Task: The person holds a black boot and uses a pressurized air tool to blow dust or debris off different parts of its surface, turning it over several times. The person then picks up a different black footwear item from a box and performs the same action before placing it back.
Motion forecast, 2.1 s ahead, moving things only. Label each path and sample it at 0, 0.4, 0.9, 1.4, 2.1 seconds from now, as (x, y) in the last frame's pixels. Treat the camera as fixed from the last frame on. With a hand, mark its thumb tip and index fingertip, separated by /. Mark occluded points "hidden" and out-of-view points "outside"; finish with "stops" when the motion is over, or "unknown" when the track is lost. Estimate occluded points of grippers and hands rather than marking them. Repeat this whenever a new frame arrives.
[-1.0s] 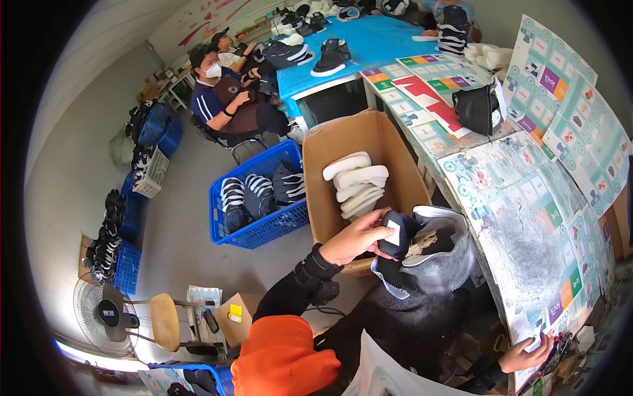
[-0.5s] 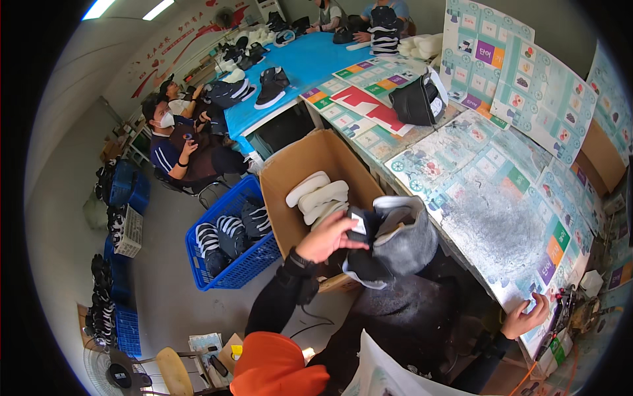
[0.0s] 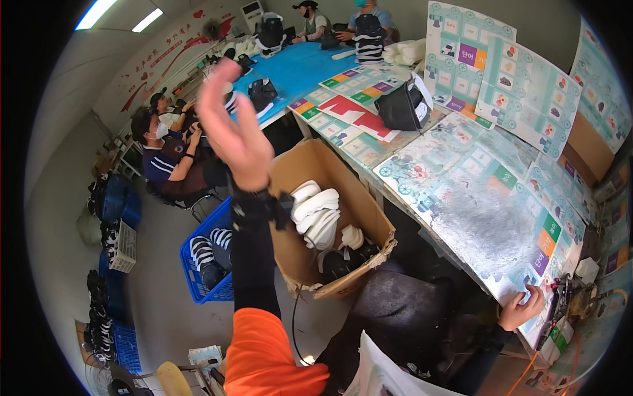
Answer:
left hand: (247, 94)/(223, 69) (351, 268)/(339, 263) (356, 267)/(347, 272) (356, 268)/(348, 274) (380, 118)/(372, 132)
right hand: (525, 295)/(530, 288) (524, 291)/(527, 284) (410, 292)/(416, 249) (298, 317)/(282, 291) (512, 286)/(518, 279)

